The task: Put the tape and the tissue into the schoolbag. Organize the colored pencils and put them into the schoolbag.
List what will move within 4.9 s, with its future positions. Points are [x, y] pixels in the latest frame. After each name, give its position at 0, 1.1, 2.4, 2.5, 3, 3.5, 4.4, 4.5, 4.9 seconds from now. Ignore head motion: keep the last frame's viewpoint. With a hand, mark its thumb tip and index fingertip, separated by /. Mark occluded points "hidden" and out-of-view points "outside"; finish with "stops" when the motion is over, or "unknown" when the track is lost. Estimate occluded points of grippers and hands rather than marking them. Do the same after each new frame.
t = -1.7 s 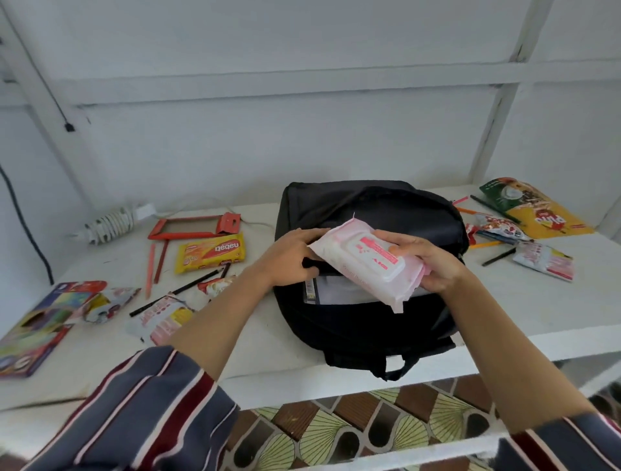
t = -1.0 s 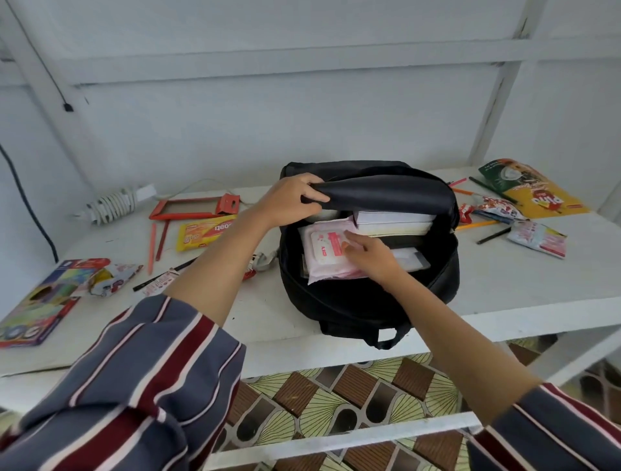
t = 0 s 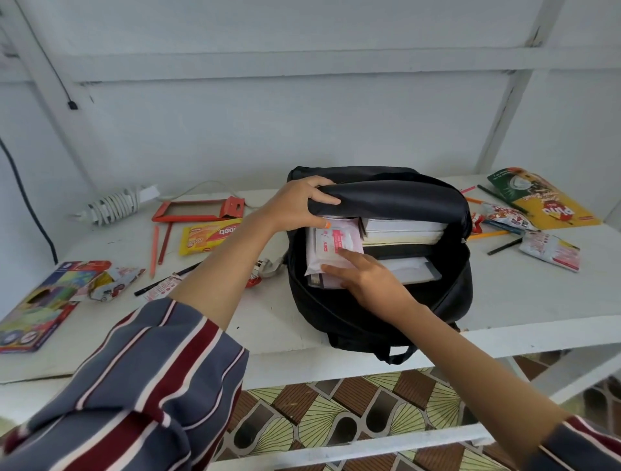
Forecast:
pink wet tissue pack: [333, 249] [328, 230] hidden hidden hidden hidden hidden hidden hidden
black schoolbag: [378, 257] [380, 260] [369, 254] [369, 252] [369, 224] stops
left hand: [327, 221]/[338, 198] [328, 216]/[338, 197] [313, 182]/[320, 180] [310, 183]/[322, 190] [240, 227]/[245, 235] [157, 221]/[164, 219] [154, 208]/[159, 205] [159, 209]/[166, 206] [154, 202]/[162, 195]
right hand: [348, 289]/[325, 271] [325, 268]/[318, 246] [451, 186]/[441, 181] [465, 182]/[454, 177] [349, 200]/[338, 196] [243, 203]/[237, 199] [232, 204]/[229, 201] [232, 203]/[228, 201] [230, 197]/[221, 186]

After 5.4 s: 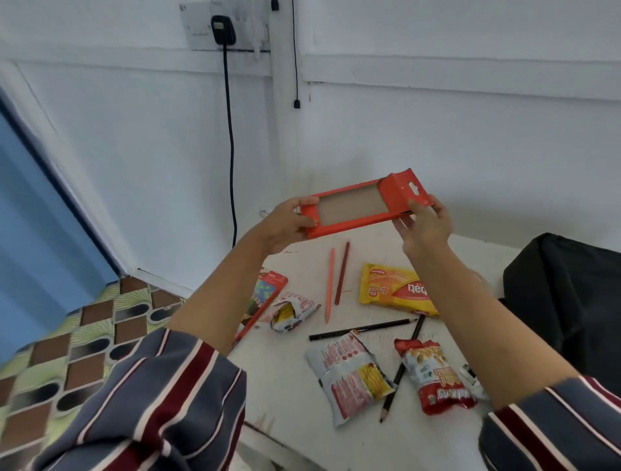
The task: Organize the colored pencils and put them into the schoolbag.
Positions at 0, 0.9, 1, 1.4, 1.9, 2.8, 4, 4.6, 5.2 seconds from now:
red inner tray of pencil box: [364, 203] [328, 242] [329, 244] [341, 233] [349, 224] [344, 237] [285, 236] [257, 258] [262, 260]
printed colored pencil box: [260, 299] [249, 315] [249, 316] [252, 286] [263, 280] [264, 280] [254, 294] [244, 322] [253, 335]
left hand: [316, 225]/[319, 203] [272, 299]/[257, 254] [271, 300]/[261, 250] [278, 291]/[282, 235] [288, 286]/[295, 234] [293, 283]/[300, 235] [290, 282]/[285, 234] [271, 294]/[260, 266] [261, 254]/[271, 253]
right hand: [404, 205]/[421, 195] [375, 238]/[366, 234] [373, 235]/[368, 235] [384, 234]/[381, 227] [394, 228]/[393, 221] [391, 239]/[392, 229] [311, 244]/[311, 240] [290, 262]/[291, 236] [301, 249]/[303, 247]

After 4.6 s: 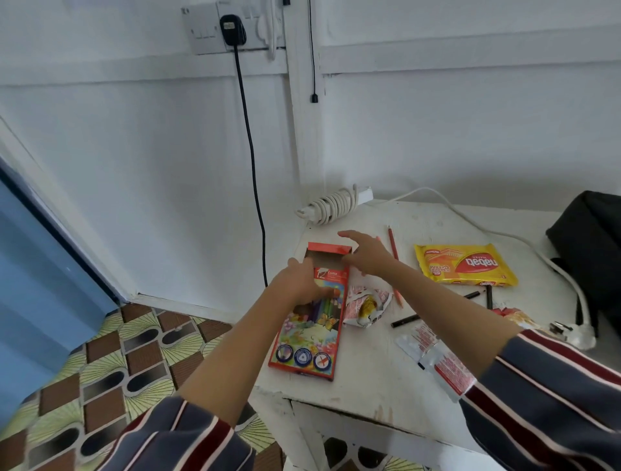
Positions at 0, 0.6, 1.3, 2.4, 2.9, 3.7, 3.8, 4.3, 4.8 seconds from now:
red inner tray of pencil box: [328, 254] [335, 254] [327, 246] [329, 238] stops
printed colored pencil box: [310, 322] [323, 333] stops
orange pencil: [397, 294] [397, 294] [397, 294] [397, 294] [395, 268] [412, 251] [420, 232] [341, 178] [306, 215]
dark red pencil: [393, 247] [393, 247] [393, 247] [393, 247] [399, 249] [420, 210] [433, 183] [422, 160] [339, 234]
left hand: [336, 289]/[314, 264] [313, 252]/[321, 250] [315, 244]/[323, 238] [363, 233]/[369, 228] [378, 257]/[390, 250] [383, 244]/[389, 245] [382, 231]/[389, 231] [324, 212]/[334, 198] [318, 235]/[320, 234]
right hand: [345, 255]/[339, 230] [354, 241]/[355, 239] [345, 241]/[344, 240] [407, 236]/[401, 227] [389, 252]/[392, 244] [419, 217]/[413, 206] [432, 192]/[428, 179] [426, 167]/[430, 152] [344, 232]/[342, 219]

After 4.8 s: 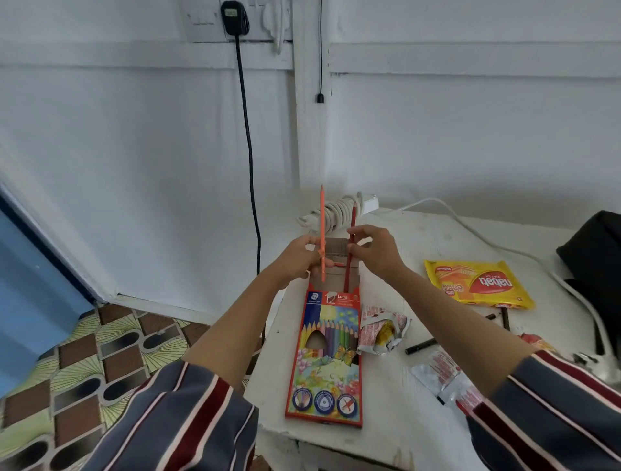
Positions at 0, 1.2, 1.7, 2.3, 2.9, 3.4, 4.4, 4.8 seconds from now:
orange pencil: [322, 233] [324, 249] [328, 248] [348, 252] [353, 262] [347, 270] [347, 279] [348, 280]
dark red pencil: [350, 250] [355, 287] [357, 284] stops
left hand: [323, 248]/[326, 246] [327, 258]/[328, 255] [327, 261]/[330, 257] [351, 260]/[351, 268] [359, 267]/[359, 249] [355, 268]/[350, 250] [348, 284]/[348, 267] [374, 256]/[372, 252]
right hand: [351, 244]/[348, 230] [346, 306]/[348, 274] [349, 301]/[344, 263] [348, 303]/[347, 251] [348, 304]/[345, 249] [349, 302]/[352, 261] [349, 303]/[351, 265] [374, 269]/[377, 243]

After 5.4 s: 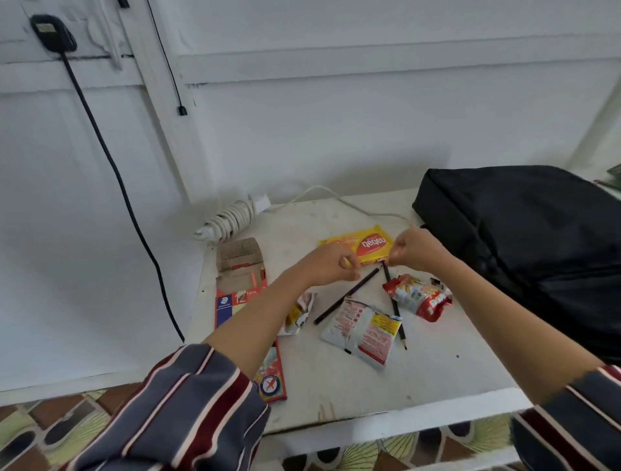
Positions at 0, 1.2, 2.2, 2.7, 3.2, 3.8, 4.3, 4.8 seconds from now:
printed colored pencil box: [260, 345] [260, 345] [260, 345] [260, 345] [260, 345] [241, 348] stops
dark purple-black pencil: [346, 296] [343, 283] [305, 214] [222, 244] [225, 254] [226, 259] stops
black pencil: [395, 305] [422, 299] [363, 207] [253, 204] [230, 255] [233, 260] [239, 265] [249, 267]
left hand: [359, 276]/[358, 268] [359, 272]/[363, 258] [299, 200]/[309, 187] [225, 240]/[221, 216] [224, 251]/[222, 226] [227, 257]/[225, 234] stops
right hand: [387, 262]/[394, 262] [377, 264]/[397, 257] [357, 205]/[358, 180] [255, 228]/[260, 234] [237, 269]/[239, 240] [252, 304]/[238, 263] stops

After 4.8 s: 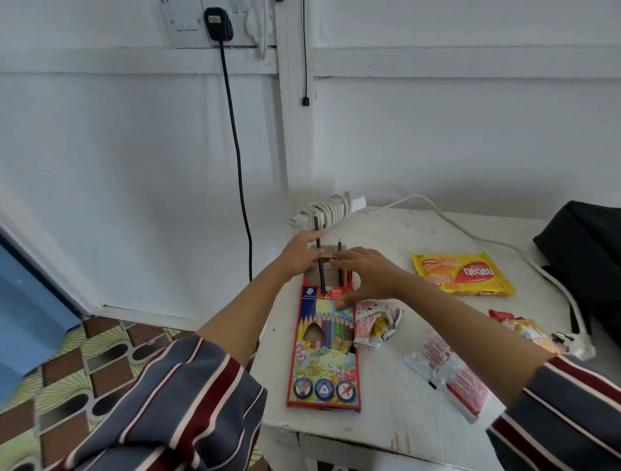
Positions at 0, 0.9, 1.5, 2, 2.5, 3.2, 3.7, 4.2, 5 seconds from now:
dark purple-black pencil: [319, 253] [327, 251] [331, 260] [334, 265] [335, 273] [334, 274] [333, 278] [333, 278] hidden
black pencil: [341, 265] [340, 279] [340, 277] [340, 277] [340, 277] [340, 277] [340, 277] [340, 277] hidden
left hand: [321, 250]/[323, 227] [335, 253]/[329, 231] [338, 271]/[343, 252] [338, 278]/[342, 263] [335, 277]/[339, 264] [335, 279]/[338, 258] [331, 279]/[336, 268] [364, 230]/[365, 228] outside
right hand: [334, 303]/[327, 259] [333, 301]/[334, 269] [334, 299]/[335, 258] [334, 301]/[335, 254] [334, 300]/[337, 253] [334, 300]/[336, 255] [335, 301]/[339, 260] [384, 237]/[380, 232] outside

